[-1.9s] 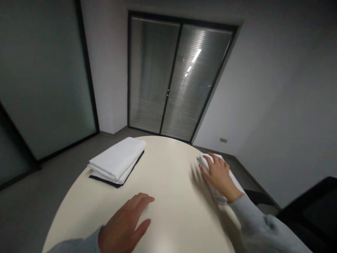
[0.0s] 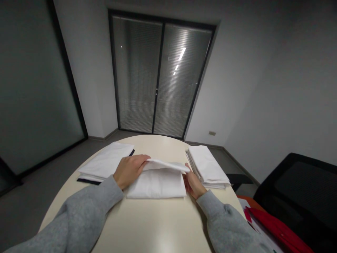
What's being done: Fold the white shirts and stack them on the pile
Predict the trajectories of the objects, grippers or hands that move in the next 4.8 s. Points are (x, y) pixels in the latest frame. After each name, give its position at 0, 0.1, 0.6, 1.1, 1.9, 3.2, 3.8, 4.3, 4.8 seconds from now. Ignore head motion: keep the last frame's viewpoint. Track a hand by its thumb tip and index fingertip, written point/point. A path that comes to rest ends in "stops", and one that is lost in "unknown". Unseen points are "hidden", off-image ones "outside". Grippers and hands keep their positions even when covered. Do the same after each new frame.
white shirt: (157, 180) (157, 175) (158, 180) (159, 184) (155, 189) (157, 191) (154, 199) (156, 199) (163, 183)
left hand: (147, 159)/(150, 158) (147, 144)/(149, 140) (159, 179)/(159, 172) (161, 177)/(161, 171) unknown
right hand: (183, 163)/(176, 167) (179, 168)/(176, 169) (178, 180)/(175, 168) (175, 180)/(175, 176) (171, 240)/(161, 211) (158, 200)/(161, 197) (171, 188)/(170, 188) (204, 175)/(201, 171) (163, 217)/(157, 199)

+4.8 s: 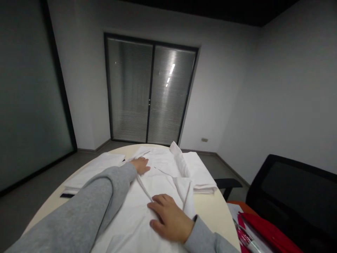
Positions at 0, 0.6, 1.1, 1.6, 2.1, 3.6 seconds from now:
white shirt: (152, 191) (151, 184) (148, 183) (151, 188) (159, 198) (144, 188)
right hand: (151, 227)/(146, 208) (152, 229)/(147, 206) (151, 226)/(146, 205) (163, 191)/(173, 169) (228, 172)/(244, 163) (155, 205)/(151, 192)

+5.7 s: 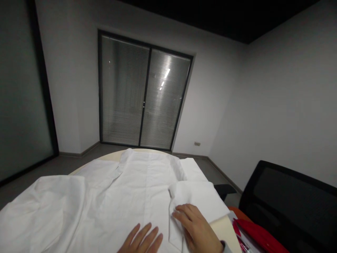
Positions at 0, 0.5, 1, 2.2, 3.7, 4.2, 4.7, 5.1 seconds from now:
white shirt: (138, 202) (139, 202) (136, 213) (139, 214) (146, 226) (143, 229) (137, 230) (138, 223)
right hand: (191, 235)/(170, 217) (204, 229)/(194, 214) (241, 211)/(234, 190) (140, 240)/(132, 228) outside/(220, 237) outside/(221, 236) outside outside/(216, 243)

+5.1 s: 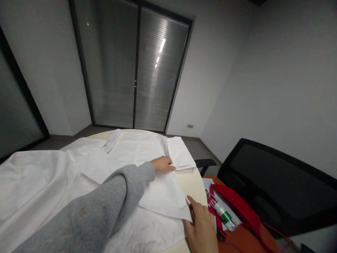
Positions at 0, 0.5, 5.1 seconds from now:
left hand: (176, 168)/(170, 170) (176, 167)/(175, 163) outside
right hand: (189, 217)/(187, 197) (192, 215)/(187, 206) unknown

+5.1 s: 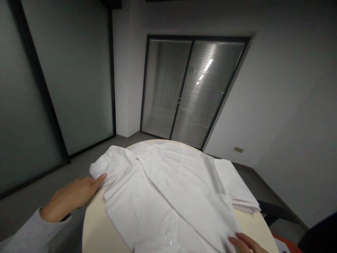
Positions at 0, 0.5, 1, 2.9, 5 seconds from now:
white shirt: (168, 195) (168, 194) (181, 181) (168, 181) (170, 195)
left hand: (108, 174)/(94, 190) (111, 175)/(109, 178) (193, 120)/(191, 125) unknown

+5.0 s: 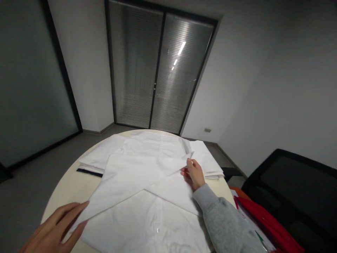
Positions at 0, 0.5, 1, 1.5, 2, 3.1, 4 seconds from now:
white shirt: (153, 184) (148, 180) (148, 180) (147, 180) (149, 177) (153, 180) (153, 180)
right hand: (187, 159)/(185, 162) (182, 160)/(184, 151) (182, 163)/(184, 156) (180, 165)/(180, 156) (157, 182)/(153, 174) (170, 168)/(174, 160) (169, 169)/(174, 160)

